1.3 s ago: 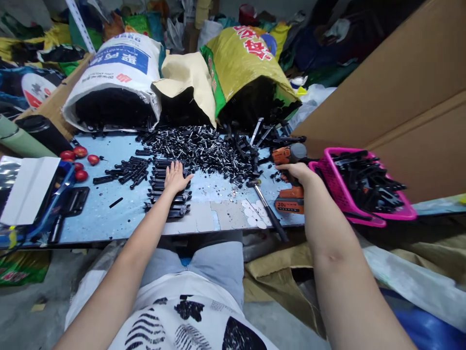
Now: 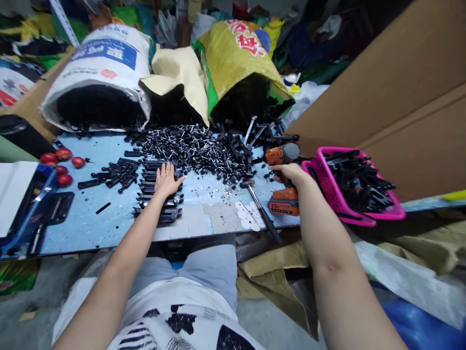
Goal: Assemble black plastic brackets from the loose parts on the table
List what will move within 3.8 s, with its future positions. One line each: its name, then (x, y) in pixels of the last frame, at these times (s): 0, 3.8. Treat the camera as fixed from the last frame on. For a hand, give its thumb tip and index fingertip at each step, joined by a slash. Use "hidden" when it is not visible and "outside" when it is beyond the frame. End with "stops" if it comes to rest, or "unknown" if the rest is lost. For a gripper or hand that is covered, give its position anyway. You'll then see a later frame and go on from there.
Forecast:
orange cordless impact driver: (285, 178) (154, 182)
right hand: (269, 172)/(274, 172) (139, 203)/(139, 202)

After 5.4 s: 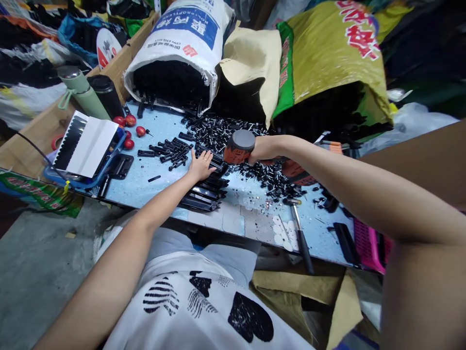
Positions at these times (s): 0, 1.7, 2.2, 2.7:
orange cordless impact driver: (271, 156) hidden (361, 221) (352, 219)
left hand: (216, 166)/(214, 154) (211, 212)/(211, 191) (216, 210)/(212, 205) (216, 209)/(215, 206)

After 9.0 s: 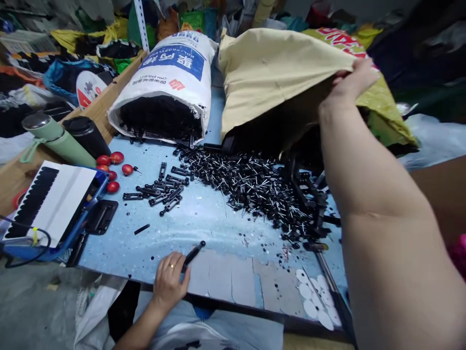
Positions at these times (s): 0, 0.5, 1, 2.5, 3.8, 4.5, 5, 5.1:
short black plastic link: (192, 256) (193, 255) (177, 264) (231, 299) (230, 284) (209, 282) (206, 293) (206, 293)
black plastic channel piece: hidden hidden (215, 278) (247, 295) (242, 293) (234, 287) (239, 307) (239, 307)
long black plastic bracket arm: hidden hidden hidden hidden hidden hidden (312, 198) (300, 213)
left hand: (186, 265)/(187, 256) (186, 264)/(186, 256) (180, 263)/(175, 256) (229, 304)/(233, 280) (228, 286)/(234, 272) (213, 272)/(204, 253) (213, 285)/(202, 259) (233, 283)/(225, 257)

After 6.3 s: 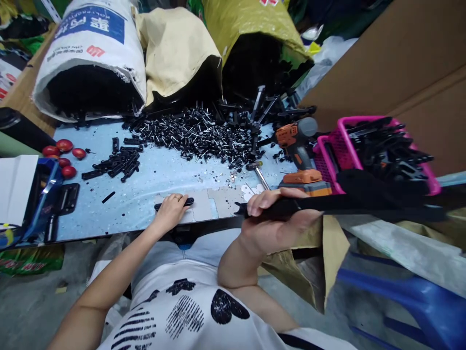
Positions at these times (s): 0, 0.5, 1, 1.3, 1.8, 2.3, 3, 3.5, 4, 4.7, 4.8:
black plastic channel piece: (175, 204) (175, 206) (173, 208) (174, 205) (182, 203) (182, 203) (181, 203) (184, 203) (175, 205) (185, 206) (184, 210)
long black plastic bracket arm: (342, 201) (202, 213) (198, 211) (199, 209) (214, 206) (214, 206) (203, 207) (201, 207) (201, 208) (201, 210) (200, 214)
left hand: (188, 206)/(190, 197) (191, 204)/(195, 196) (195, 213)/(191, 202) (198, 216)/(194, 200) (187, 158)/(192, 157) (166, 178)/(168, 175) (161, 204)/(162, 201) (171, 212)/(174, 204) (211, 225)/(224, 208) (183, 200)/(179, 204) (181, 200)/(177, 206)
right hand: (315, 209)/(276, 189) (208, 216)/(213, 211) (203, 212)/(206, 206) (204, 211)/(209, 206) (209, 160)/(210, 159) (207, 168)/(207, 164) (196, 201)/(199, 202) (195, 203)/(198, 203) (205, 210)/(203, 197) (204, 211)/(217, 204) (203, 216)/(216, 208)

